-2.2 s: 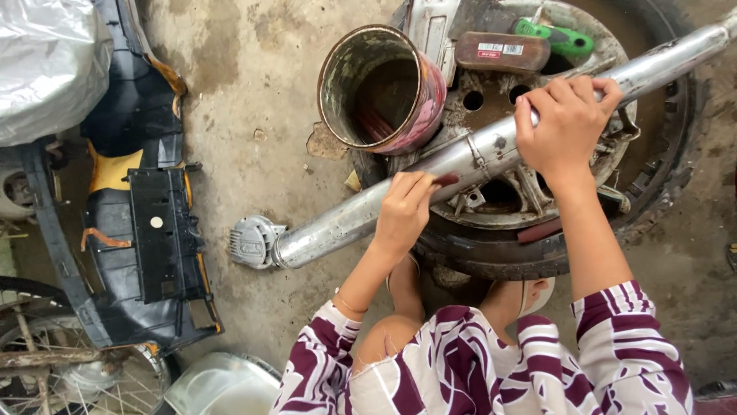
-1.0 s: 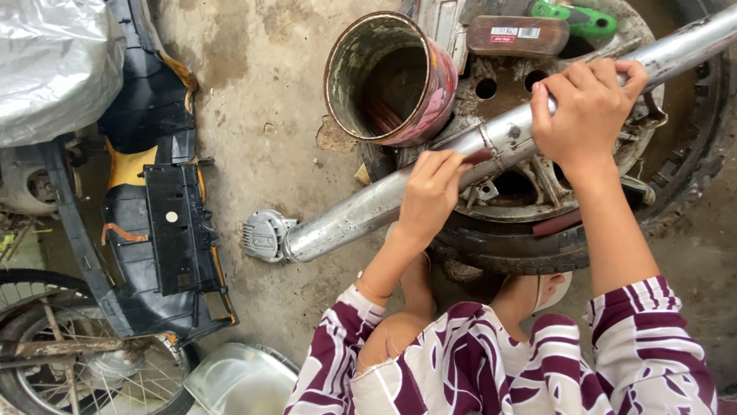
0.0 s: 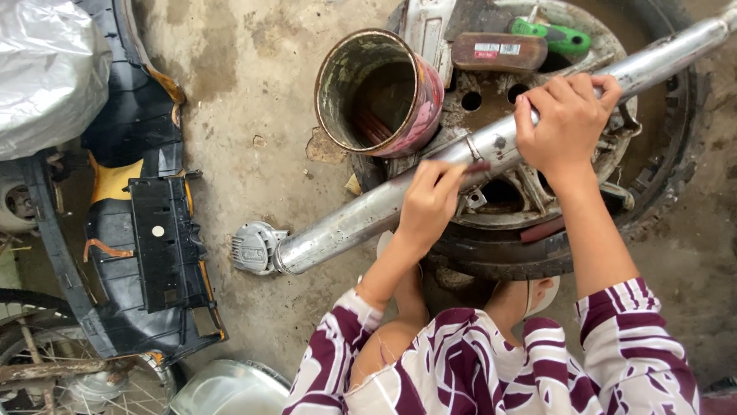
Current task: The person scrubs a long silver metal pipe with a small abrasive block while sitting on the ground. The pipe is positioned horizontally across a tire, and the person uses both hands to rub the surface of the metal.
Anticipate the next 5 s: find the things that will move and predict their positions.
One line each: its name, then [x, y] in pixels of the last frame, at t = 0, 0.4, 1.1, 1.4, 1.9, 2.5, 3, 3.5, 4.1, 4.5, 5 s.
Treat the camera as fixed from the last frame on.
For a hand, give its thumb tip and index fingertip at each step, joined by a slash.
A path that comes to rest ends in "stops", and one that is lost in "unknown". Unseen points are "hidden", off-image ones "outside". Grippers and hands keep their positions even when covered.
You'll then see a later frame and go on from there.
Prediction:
long silver metal pipe: [477, 156] [479, 154] [468, 156] [468, 156] [468, 156] [468, 156] [467, 156] [468, 156] [458, 157] [440, 170] [431, 173]
small reddish-brown abrasive block: [474, 168] [404, 187] [504, 150] [478, 154] [447, 184] [454, 188] [457, 181] [395, 210] [390, 184] [405, 100] [432, 129]
left hand: [455, 174]/[463, 164] [404, 196]/[399, 184] [407, 187]/[378, 168] [303, 129]/[281, 120] [337, 140]/[319, 121] [334, 162]/[308, 153] [349, 181]/[325, 172] [347, 183]/[330, 173] [340, 184]/[325, 170] [334, 190]/[333, 172] [330, 190]/[330, 173]
right hand: [523, 89]/[524, 101] [519, 89]/[523, 88] [510, 166]/[516, 141] [483, 170]/[478, 144] [453, 201]/[447, 177] [456, 208]/[453, 184] [460, 200]/[457, 176] [410, 225]/[394, 205] [396, 204]/[390, 178] [409, 106]/[422, 93] [378, 98]/[369, 92]

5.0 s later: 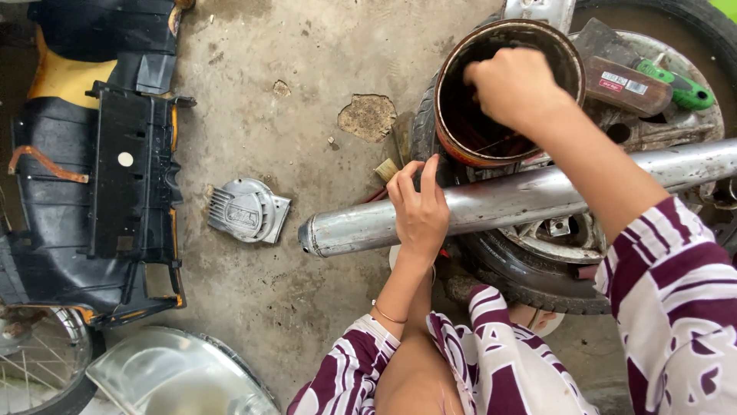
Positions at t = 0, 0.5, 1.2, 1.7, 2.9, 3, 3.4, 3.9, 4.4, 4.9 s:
long silver metal pipe: [553, 191] [567, 187] [593, 187] stops
small reddish-brown abrasive block: [588, 147] [590, 181] [488, 212] [520, 212] [494, 218] [565, 200] [527, 205] [554, 175] [494, 195] [574, 185]
left hand: [423, 176]/[434, 158] [411, 192]/[448, 152] [426, 175]/[426, 161] [423, 179]/[424, 165] stops
right hand: [488, 89]/[473, 79] [603, 197]/[593, 170] [485, 227]/[483, 212] [510, 226]/[512, 210] [499, 233]/[496, 218] [560, 212]/[568, 192] [512, 218]/[518, 199] [550, 191]/[554, 174] [490, 215]/[489, 197] [569, 202]/[575, 180]

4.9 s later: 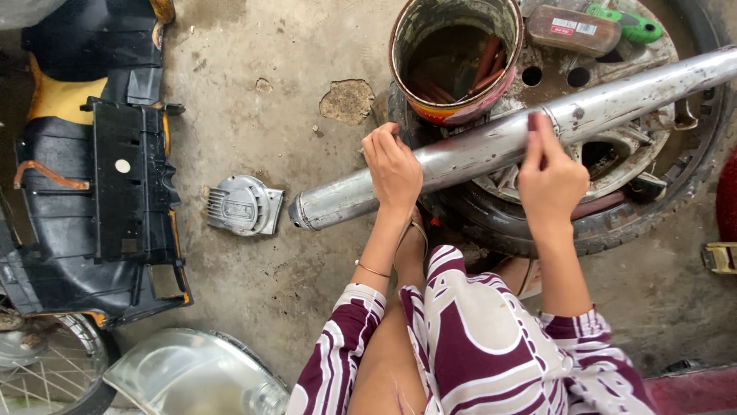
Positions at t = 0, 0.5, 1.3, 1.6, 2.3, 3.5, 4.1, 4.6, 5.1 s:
small reddish-brown abrasive block: [536, 121] [462, 172] [505, 159] [514, 154] [530, 149] [482, 163] [510, 150] [533, 146] [536, 150]
right hand: [534, 139]/[535, 116] [463, 187]/[460, 173] [497, 172]/[503, 155] [504, 167]/[511, 146] [530, 161]/[533, 140] [469, 177]/[471, 157] [501, 161]/[504, 139] [534, 161]/[537, 141] [533, 163]/[537, 144]

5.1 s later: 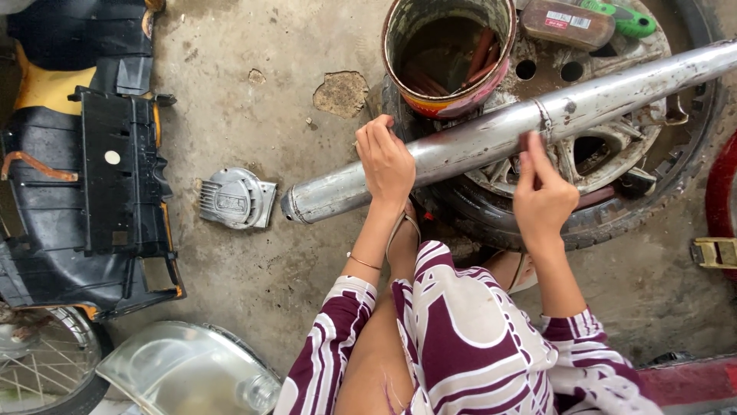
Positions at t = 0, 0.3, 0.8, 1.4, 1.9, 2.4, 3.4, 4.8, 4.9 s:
small reddish-brown abrasive block: [527, 142] [549, 127] [559, 114] [541, 121] [553, 114] [560, 113] [529, 129] [536, 124] [512, 140]
right hand: [525, 155]/[529, 136] [540, 142]/[547, 120] [548, 131]/[552, 111] [532, 137]/[537, 116] [548, 131]/[556, 111] [558, 129]/[565, 110] [525, 145]/[523, 124] [526, 137]/[525, 113] [508, 155]/[504, 138]

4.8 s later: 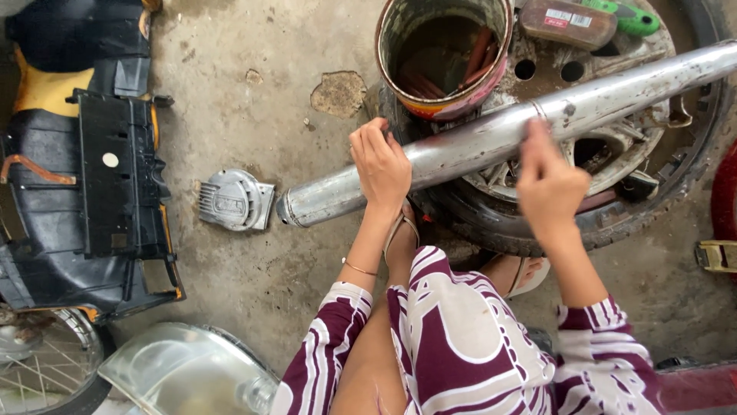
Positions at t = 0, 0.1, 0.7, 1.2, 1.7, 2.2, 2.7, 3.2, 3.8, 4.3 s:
small reddish-brown abrasive block: [533, 128] [509, 144] [515, 141] [519, 127] [517, 119] [540, 112] [562, 111] [561, 116] [563, 118] [557, 116]
right hand: [523, 141]/[522, 117] [506, 159]/[501, 142] [508, 156]/[503, 136] [521, 142]/[523, 122] [522, 130]/[517, 121] [539, 127]/[536, 105] [552, 124]/[554, 98] [560, 130]/[565, 107] [557, 133]/[566, 108] [555, 130]/[560, 107]

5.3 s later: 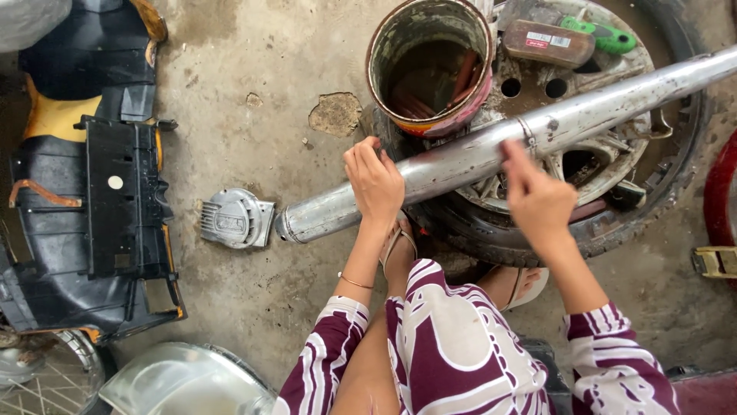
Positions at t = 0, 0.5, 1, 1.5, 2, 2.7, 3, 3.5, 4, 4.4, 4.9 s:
small reddish-brown abrasive block: [508, 149] [519, 139] [542, 120] [518, 121] [470, 145] [441, 172] [441, 181] [475, 164] [495, 160] [445, 183] [455, 179]
right hand: [508, 164]/[509, 143] [516, 155]/[517, 131] [541, 134]/[542, 116] [523, 130]/[517, 119] [466, 159]/[464, 148] [443, 191]/[438, 172] [442, 198]/[439, 180] [469, 179]/[469, 158] [492, 175]/[495, 157] [446, 199]/[444, 181] [451, 197]/[451, 178]

